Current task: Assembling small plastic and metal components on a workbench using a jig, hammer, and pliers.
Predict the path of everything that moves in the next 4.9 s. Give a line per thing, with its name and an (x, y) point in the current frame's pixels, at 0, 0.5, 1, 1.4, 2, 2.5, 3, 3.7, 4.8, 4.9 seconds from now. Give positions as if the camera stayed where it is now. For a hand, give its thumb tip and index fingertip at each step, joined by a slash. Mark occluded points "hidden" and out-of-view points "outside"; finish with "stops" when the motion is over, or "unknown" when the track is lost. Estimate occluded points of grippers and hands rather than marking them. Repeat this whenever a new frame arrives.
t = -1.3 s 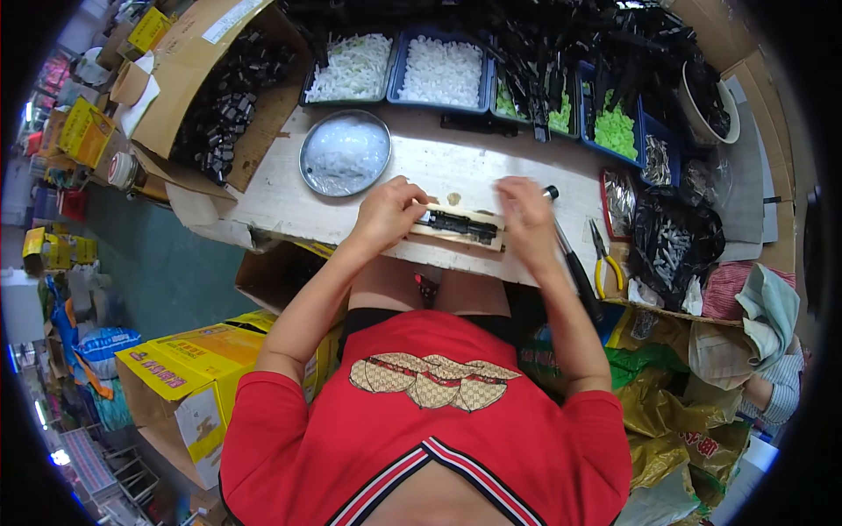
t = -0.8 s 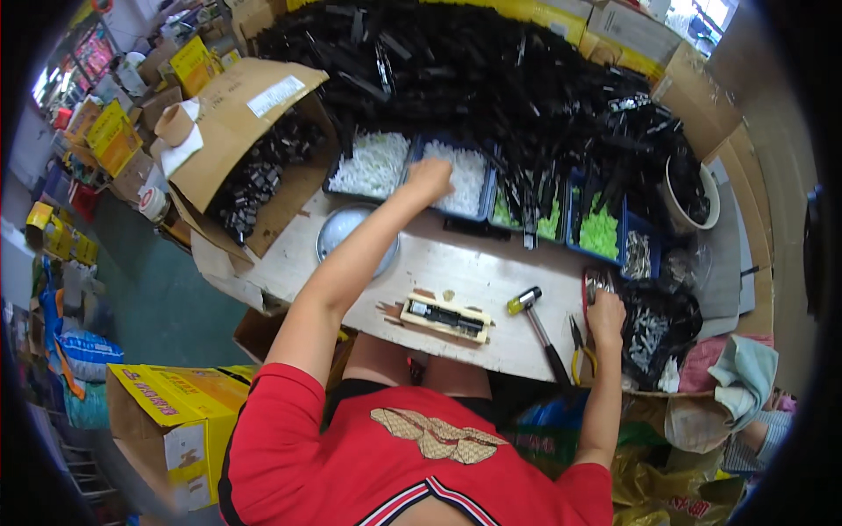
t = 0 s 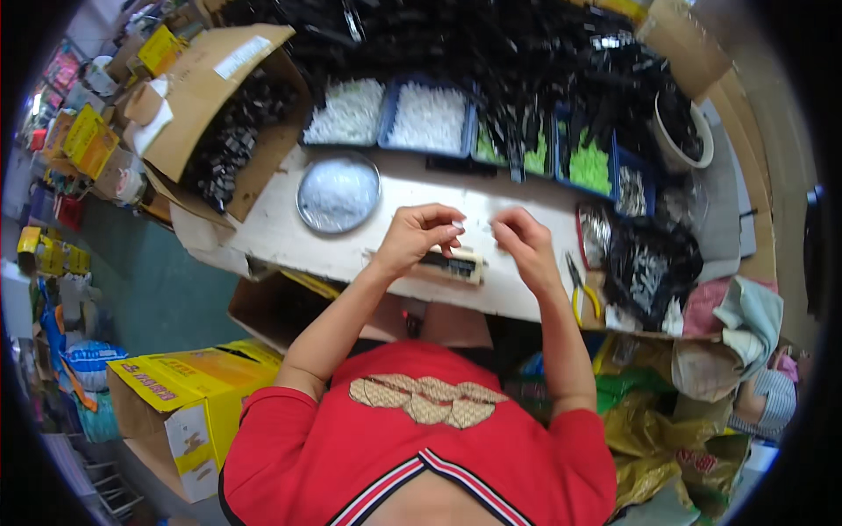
small white plastic part: (458, 225) (440, 241) (427, 235) hidden hidden hidden hidden hidden hidden hidden
left hand: (456, 226)/(463, 216) (441, 245)/(446, 218) (424, 242)/(430, 231) (411, 252)/(415, 238) (419, 257)/(419, 238) (488, 146)/(489, 144) (483, 153)/(487, 156) (488, 147)/(493, 144) (425, 242)/(434, 240) (420, 236)/(426, 236)
right hand: (498, 226)/(496, 225) (447, 236)/(448, 234) (433, 240)/(435, 234) (431, 256)/(430, 253) (521, 223)/(516, 218) (592, 226)/(590, 225) (594, 229)/(593, 225) (583, 215)/(582, 212) (439, 236)/(440, 236) (437, 236)/(439, 231)

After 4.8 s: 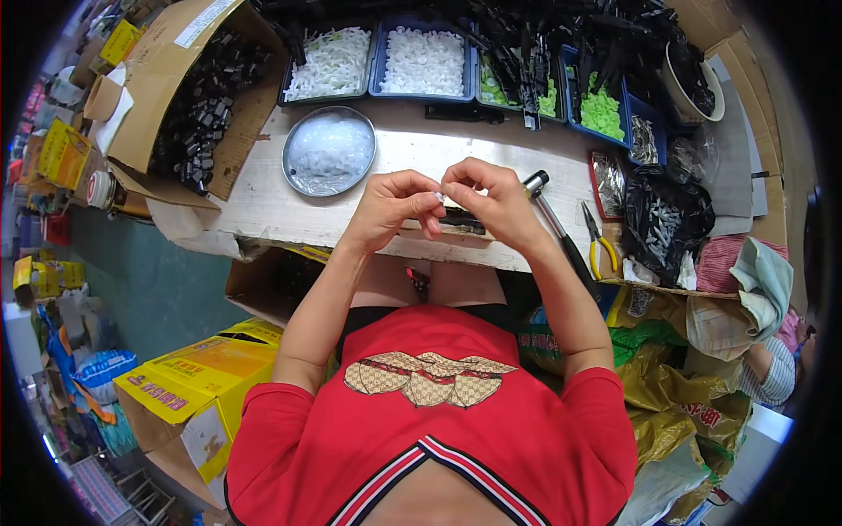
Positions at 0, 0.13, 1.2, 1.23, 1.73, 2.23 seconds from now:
left hand: (433, 196)/(442, 193) (426, 190)/(433, 189) (455, 201)/(454, 189) (480, 183)/(476, 171) (583, 120)/(585, 121) (592, 103)/(590, 100)
right hand: (449, 189)/(449, 188) (447, 189)/(448, 182) (571, 180)/(571, 176) (584, 178)/(585, 175) (604, 192)/(600, 188) (616, 183)/(616, 178)

